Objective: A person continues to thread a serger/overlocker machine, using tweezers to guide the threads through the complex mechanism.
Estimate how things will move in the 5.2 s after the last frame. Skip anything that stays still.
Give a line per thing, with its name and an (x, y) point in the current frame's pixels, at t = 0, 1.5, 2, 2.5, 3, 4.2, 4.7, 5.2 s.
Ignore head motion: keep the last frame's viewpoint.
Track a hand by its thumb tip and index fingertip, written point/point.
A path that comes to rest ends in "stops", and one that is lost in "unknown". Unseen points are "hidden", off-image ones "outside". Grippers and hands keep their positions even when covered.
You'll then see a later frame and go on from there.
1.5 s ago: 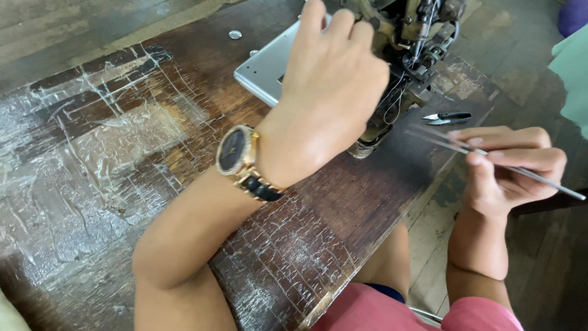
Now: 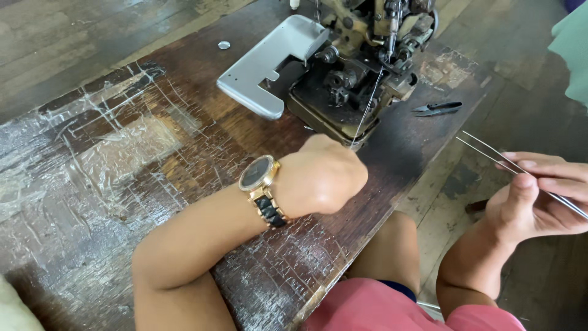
silver tweezers: (524, 175) (452, 168) (385, 154) (358, 169) stops
small hinged metal cover plate: (397, 87) (397, 87) (397, 87) (397, 87) (402, 78) (404, 102) stops
short white thread: (367, 109) (318, 114) stops
left hand: (331, 188)/(332, 201) (331, 29)/(329, 49) (390, 164)/(397, 179) (396, 77)/(387, 78) (443, 235)/(417, 241) (414, 249)/(400, 255) unknown
right hand: (527, 179)/(544, 187) (465, 173)/(451, 178) (456, 82)/(469, 71) (432, 58)/(436, 47) (419, 65)/(417, 61) outside/(478, 16) (423, 59)/(422, 61) (464, 29)/(465, 27)

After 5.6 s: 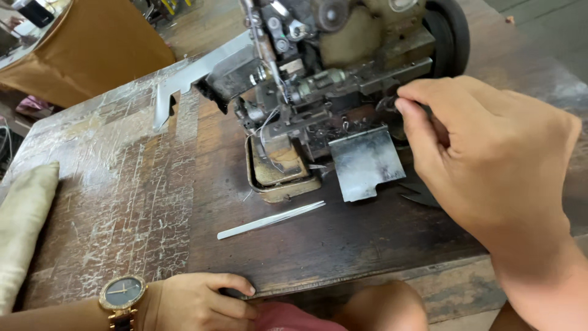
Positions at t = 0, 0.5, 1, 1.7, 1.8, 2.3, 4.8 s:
long white thread: hidden hidden hidden (350, 123) (351, 125) (357, 133) hidden
right hand: (421, 91)/(408, 110) (375, 113)/(369, 121) (346, 129)/(352, 123) (366, 119)/(367, 119) (368, 117)/(369, 120) (370, 127)/(375, 135) unknown

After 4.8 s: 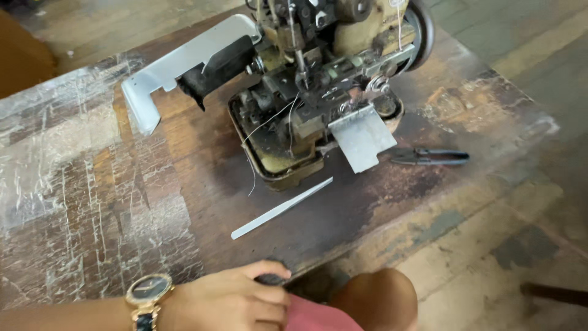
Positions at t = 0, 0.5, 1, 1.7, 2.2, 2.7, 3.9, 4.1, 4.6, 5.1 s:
black thread snips: (430, 157) (430, 157) (430, 157) (430, 157) (430, 157) (430, 157) outside outside outside (289, 311)
long white thread: hidden hidden (364, 111) (358, 120) (368, 203) (317, 216) (268, 270) (284, 251) (298, 237) (285, 246)
left hand: outside outside (267, 330)/outside outside outside outside outside outside outside outside

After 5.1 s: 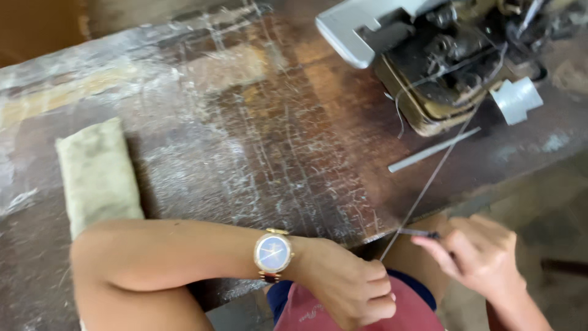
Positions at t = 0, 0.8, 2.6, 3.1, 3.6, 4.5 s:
silver tweezers: (434, 150) (434, 150) (440, 157) hidden hidden outside
black thread snips: (430, 235) (441, 243) (548, 124) stops
long white thread: (430, 182) (440, 175) (472, 95) stops
left hand: (382, 313)/(359, 307) (381, 324)/(397, 310) unknown
right hand: (417, 244)/(442, 243) (419, 244)/(442, 241) (446, 170)/(439, 161) outside outside outside

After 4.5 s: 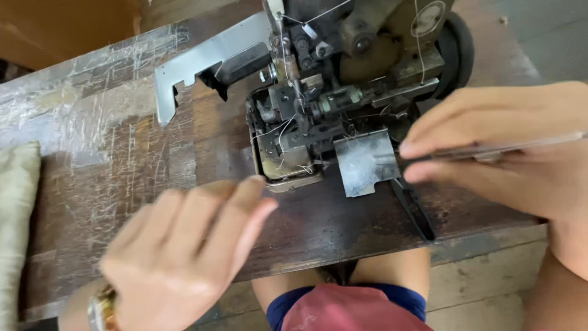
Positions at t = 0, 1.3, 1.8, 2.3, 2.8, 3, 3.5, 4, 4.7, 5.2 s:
silver tweezers: (487, 148) (509, 186) (434, 330) (357, 322) (341, 258) (349, 247) (336, 259) (389, 238) (437, 114) (431, 121)
long white thread: (299, 169) (347, 195) (289, 193) (311, 171) (326, 167) (326, 165) (323, 168) (329, 169) (343, 143) (341, 143)
left hand: (275, 194)/(253, 191) (349, 236)/(345, 230) (238, 258)/(219, 274) (212, 263)/(237, 240) (268, 213)/(293, 201) (272, 214)/(297, 201) (263, 215)/(293, 203) (280, 242)/(310, 213) (320, 258)/(322, 257) (322, 230)/(325, 225)
right hand: (399, 176)/(405, 156) (441, 198)/(466, 183) (421, 325)/(447, 319) (350, 323)/(356, 302) (335, 252)/(352, 245) (337, 232)/(362, 236) (319, 247)/(344, 248) (376, 234)/(401, 234) (416, 106)/(436, 113) (411, 118)/(434, 128)

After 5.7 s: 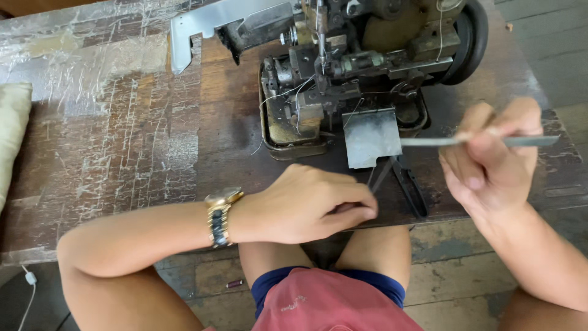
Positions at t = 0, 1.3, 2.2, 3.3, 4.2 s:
silver tweezers: (469, 142) (439, 127) (435, 102) (435, 108) (545, 168)
long white thread: (379, 173) (358, 146) (344, 130) (341, 130) (331, 137)
left hand: (367, 214)/(370, 219) (357, 201)/(359, 201) (331, 176)/(343, 161) (330, 177)/(339, 157) (335, 196)/(346, 198)
right hand: (473, 144)/(489, 149) (424, 127)/(447, 133) (422, 95)/(438, 106) (432, 103)/(448, 120) (506, 152)/(525, 144)

